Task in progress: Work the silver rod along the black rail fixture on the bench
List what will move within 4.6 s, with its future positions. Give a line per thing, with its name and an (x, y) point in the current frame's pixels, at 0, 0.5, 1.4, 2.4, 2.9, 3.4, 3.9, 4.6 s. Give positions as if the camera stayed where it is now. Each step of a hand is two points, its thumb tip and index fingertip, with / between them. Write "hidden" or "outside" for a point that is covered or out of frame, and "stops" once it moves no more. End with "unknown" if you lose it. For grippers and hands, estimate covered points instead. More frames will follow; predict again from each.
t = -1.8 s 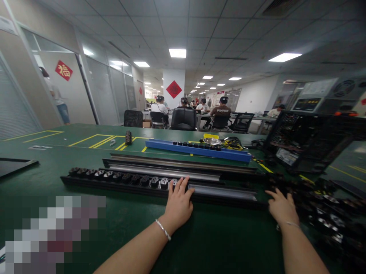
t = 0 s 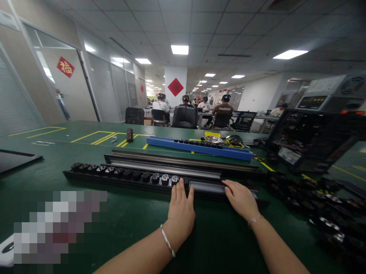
black socket module: (186, 182) (184, 181) (193, 183) (198, 184) (203, 184) (207, 185) (212, 186) (216, 185)
right hand: (227, 187)/(222, 182) (227, 187)/(222, 182) (201, 200)/(194, 189) (209, 199)/(201, 189) (214, 198)/(205, 191) (218, 198)/(209, 191) (223, 198)/(216, 193) (212, 185)/(215, 177)

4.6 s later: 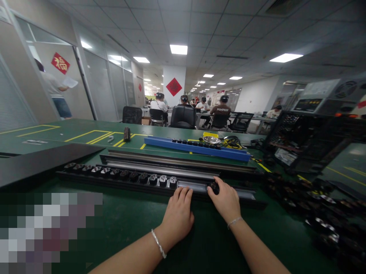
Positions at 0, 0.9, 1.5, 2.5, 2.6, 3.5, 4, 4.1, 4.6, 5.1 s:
black socket module: (214, 186) (217, 186) (221, 186) (224, 185) (225, 185) (230, 186) (233, 187) (234, 187) (237, 188) (240, 189)
right hand: (211, 187)/(214, 178) (215, 187)/(217, 177) (218, 188)/(220, 177) (223, 188)/(224, 179) (223, 188)/(225, 179) (228, 189)/(230, 180) (230, 189)/(232, 182) (231, 189)/(232, 183) (233, 189)/(236, 185) (237, 190)/(238, 185)

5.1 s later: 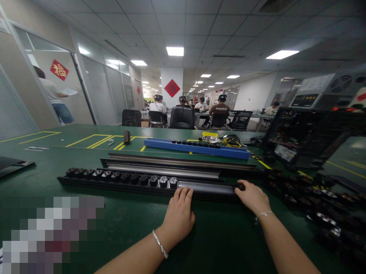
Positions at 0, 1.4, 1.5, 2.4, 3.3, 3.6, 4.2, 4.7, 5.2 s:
black socket module: (241, 186) (248, 186) (249, 186) (253, 185) (260, 187) (263, 188) (275, 191) hidden hidden
left hand: (190, 212)/(193, 189) (190, 212)/(193, 189) (190, 212)/(193, 190) (190, 212)/(193, 189) (190, 212)/(193, 190) (190, 212)/(193, 190) (190, 211)/(193, 190) (188, 209)/(190, 188) (184, 201)/(182, 183)
right hand: (238, 188)/(238, 183) (241, 187)/(248, 181) (242, 187)/(249, 181) (247, 188)/(252, 181) (254, 188)/(258, 182) (256, 189)/(259, 184) (270, 193)/(270, 190) (273, 201)/(274, 193) (241, 185)/(238, 181)

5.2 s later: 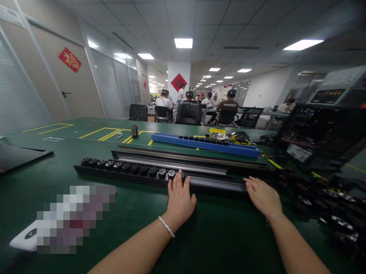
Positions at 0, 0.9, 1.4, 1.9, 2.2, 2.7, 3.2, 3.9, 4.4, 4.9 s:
black socket module with silver face: (181, 175) (182, 175) (186, 177) (189, 178) (190, 178) (191, 178) (193, 179) (196, 178) (198, 179) (200, 179)
right hand: (249, 183)/(246, 179) (249, 185)/(244, 182) (249, 185)/(244, 182) (249, 185)/(244, 182) (249, 184)/(244, 182) (249, 184)/(244, 182) (249, 185)/(244, 182) (250, 185)/(244, 182) (216, 192)/(209, 183) (211, 197)/(202, 185)

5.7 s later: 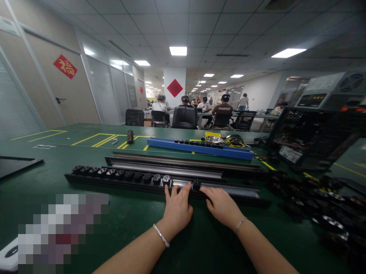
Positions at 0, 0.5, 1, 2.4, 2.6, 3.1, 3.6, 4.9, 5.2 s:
black socket module with silver face: (197, 184) (198, 184) (200, 185) (206, 186) (206, 186) (209, 186) (210, 186) (216, 187) (218, 186)
right hand: (209, 200)/(199, 190) (211, 201)/(202, 190) (213, 200)/(203, 190) (219, 201)/(209, 191) (219, 202)/(209, 191) (222, 201)/(212, 191) (224, 201)/(214, 192) (230, 200)/(220, 192) (232, 200)/(221, 192)

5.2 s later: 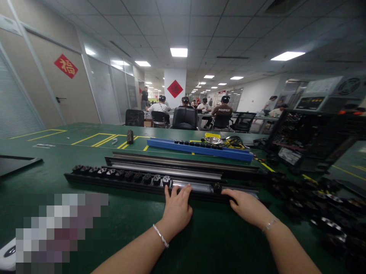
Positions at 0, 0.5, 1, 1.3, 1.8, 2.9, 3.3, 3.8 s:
black socket module with silver face: (217, 187) (220, 188) (223, 187) (223, 187) (225, 188) (231, 185) (233, 187) (238, 187)
right hand: (231, 201)/(221, 192) (234, 201)/(223, 193) (237, 201)/(226, 194) (237, 201)/(226, 193) (240, 201)/(229, 194) (225, 186)/(231, 179) (229, 187)/(231, 179) (235, 187)/(236, 181)

